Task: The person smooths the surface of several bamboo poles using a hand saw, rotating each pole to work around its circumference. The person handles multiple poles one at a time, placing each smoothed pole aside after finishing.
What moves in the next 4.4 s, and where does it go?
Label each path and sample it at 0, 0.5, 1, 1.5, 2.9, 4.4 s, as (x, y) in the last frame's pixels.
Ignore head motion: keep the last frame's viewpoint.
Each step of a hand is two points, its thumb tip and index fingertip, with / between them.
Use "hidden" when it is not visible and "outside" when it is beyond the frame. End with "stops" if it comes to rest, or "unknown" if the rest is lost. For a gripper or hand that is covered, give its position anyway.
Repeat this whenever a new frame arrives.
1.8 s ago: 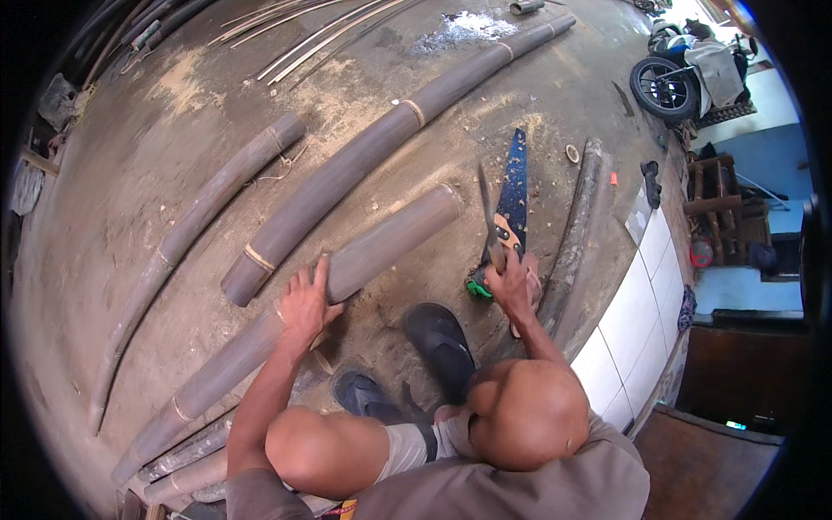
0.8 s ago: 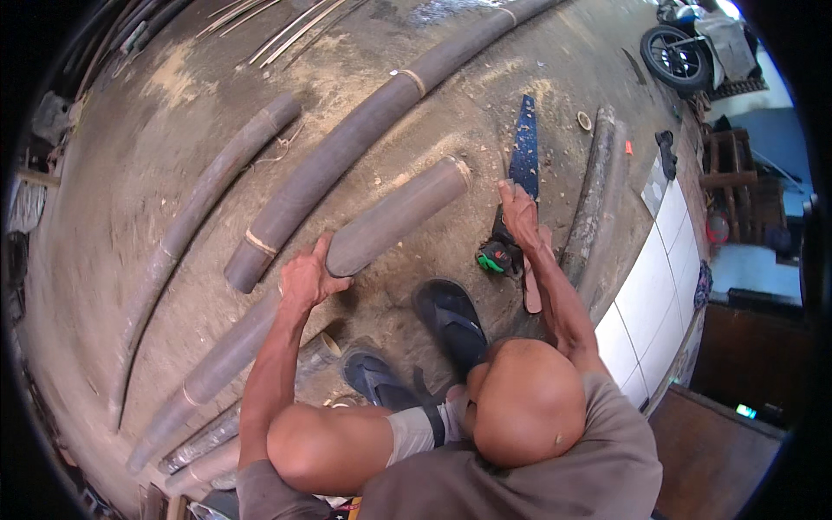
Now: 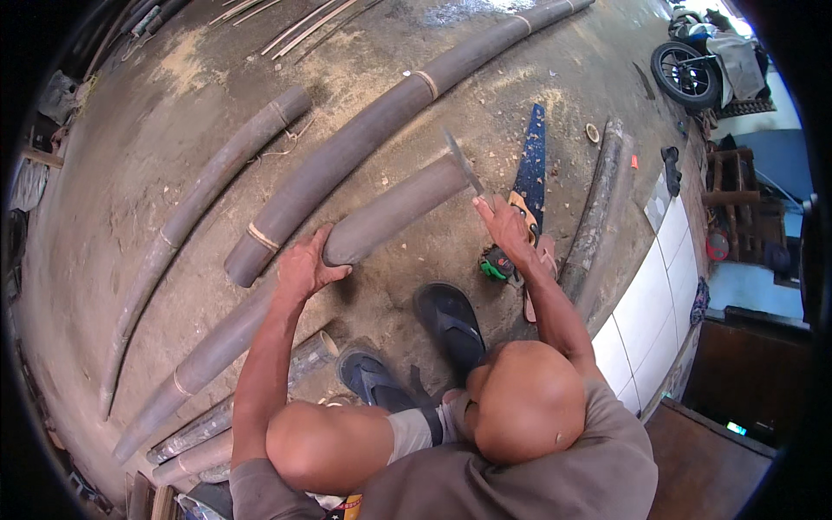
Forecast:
long-bladed knife: (467, 169) (412, 208) (461, 164) (495, 163) (458, 158) (418, 184)
right hand: (465, 212)/(481, 207) (456, 224)/(465, 209) (467, 195)/(471, 190) (478, 194)/(486, 185) (458, 201)/(476, 201) (455, 207)/(463, 201)

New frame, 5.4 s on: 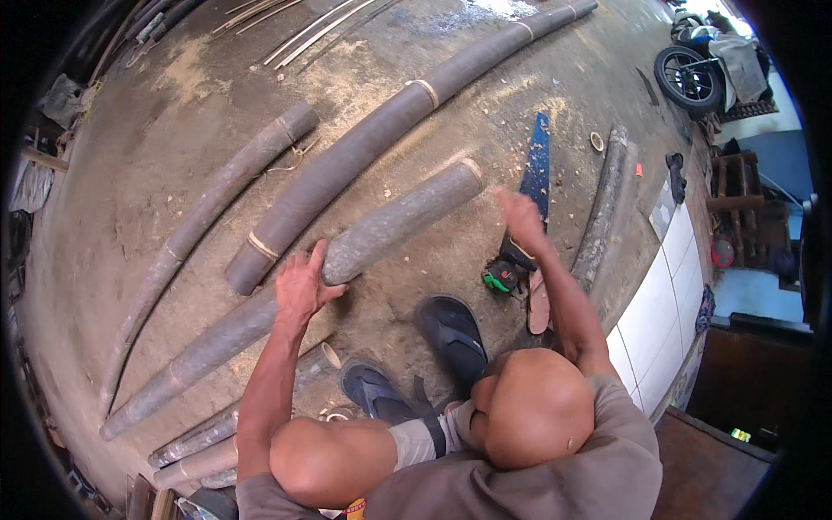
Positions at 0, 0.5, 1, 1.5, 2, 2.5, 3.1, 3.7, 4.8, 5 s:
long gray-brown bamboo pole: (273, 303) (260, 311) (267, 305) (270, 304) (258, 304) (263, 309) (249, 304) (254, 301) (254, 297) (236, 307)
long-bladed knife: (489, 174) (426, 211) (464, 188) (507, 171) (462, 171) (418, 215) (452, 195) (469, 186) (519, 169) (453, 197)
left hand: (339, 291)/(318, 240) (343, 296)/(319, 246) (338, 295)/(320, 243) (330, 293)/(320, 239) (329, 295)/(316, 241) (325, 300)/(307, 249) (321, 295)/(303, 244) (311, 299)/(293, 248) (316, 296)/(291, 249) (314, 297)/(285, 248)
right hand: (487, 207)/(492, 201) (476, 224)/(483, 220) (477, 224)/(484, 212) (494, 205)/(493, 200) (474, 213)/(480, 212) (462, 235)/(466, 223) (472, 217)/(486, 224) (462, 224)/(476, 210) (494, 219)/(491, 204) (478, 220)/(487, 212)

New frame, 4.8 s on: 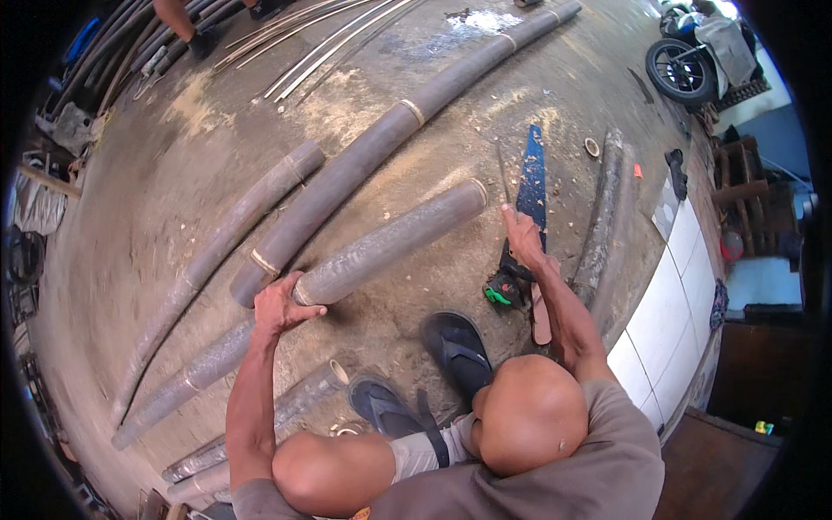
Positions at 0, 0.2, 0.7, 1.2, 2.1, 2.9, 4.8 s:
long gray-brown bamboo pole: (256, 322) (239, 333) (239, 332) (235, 328) (246, 347) (305, 322) (347, 290)
long-bladed knife: (503, 182) (441, 216) (447, 205) (487, 175) (428, 206) (456, 170) (449, 203)
left hand: (315, 320)/(289, 277) (313, 320)/(284, 276) (304, 321)/(279, 278) (299, 315)/(282, 277) (240, 376)/(213, 346) (302, 358)/(270, 322) (333, 340)/(305, 299)
right hand: (483, 234)/(480, 220) (467, 236)/(475, 227) (461, 234)/(471, 232) (475, 220)/(474, 214) (448, 242)/(455, 213) (459, 203)/(471, 192) (457, 254)/(460, 245)

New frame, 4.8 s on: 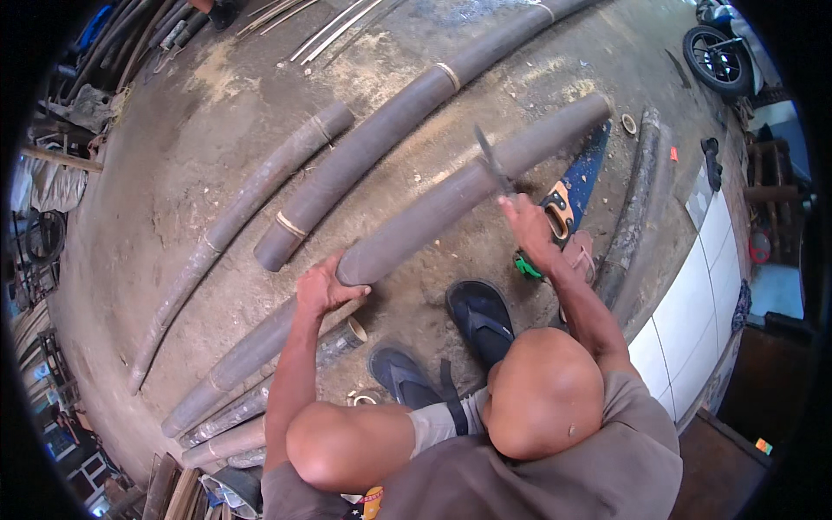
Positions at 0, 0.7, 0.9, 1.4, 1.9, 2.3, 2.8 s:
long gray-brown bamboo pole: (383, 247) (376, 243) (377, 240) (355, 248) (377, 239) (382, 241) (365, 245)
long-bladed knife: (494, 166) (465, 191) (464, 191) (430, 199) (468, 179) (510, 149) (477, 154)
left hand: (364, 297)/(340, 254) (353, 294)/(334, 245) (362, 290)/(341, 239) (349, 296)/(328, 248) stops
right hand: (499, 219)/(503, 210) (486, 199)/(507, 201) (498, 200)/(517, 199) (481, 204)/(499, 202) (485, 204)/(500, 198) (505, 186)/(520, 180) (486, 191)/(499, 187)

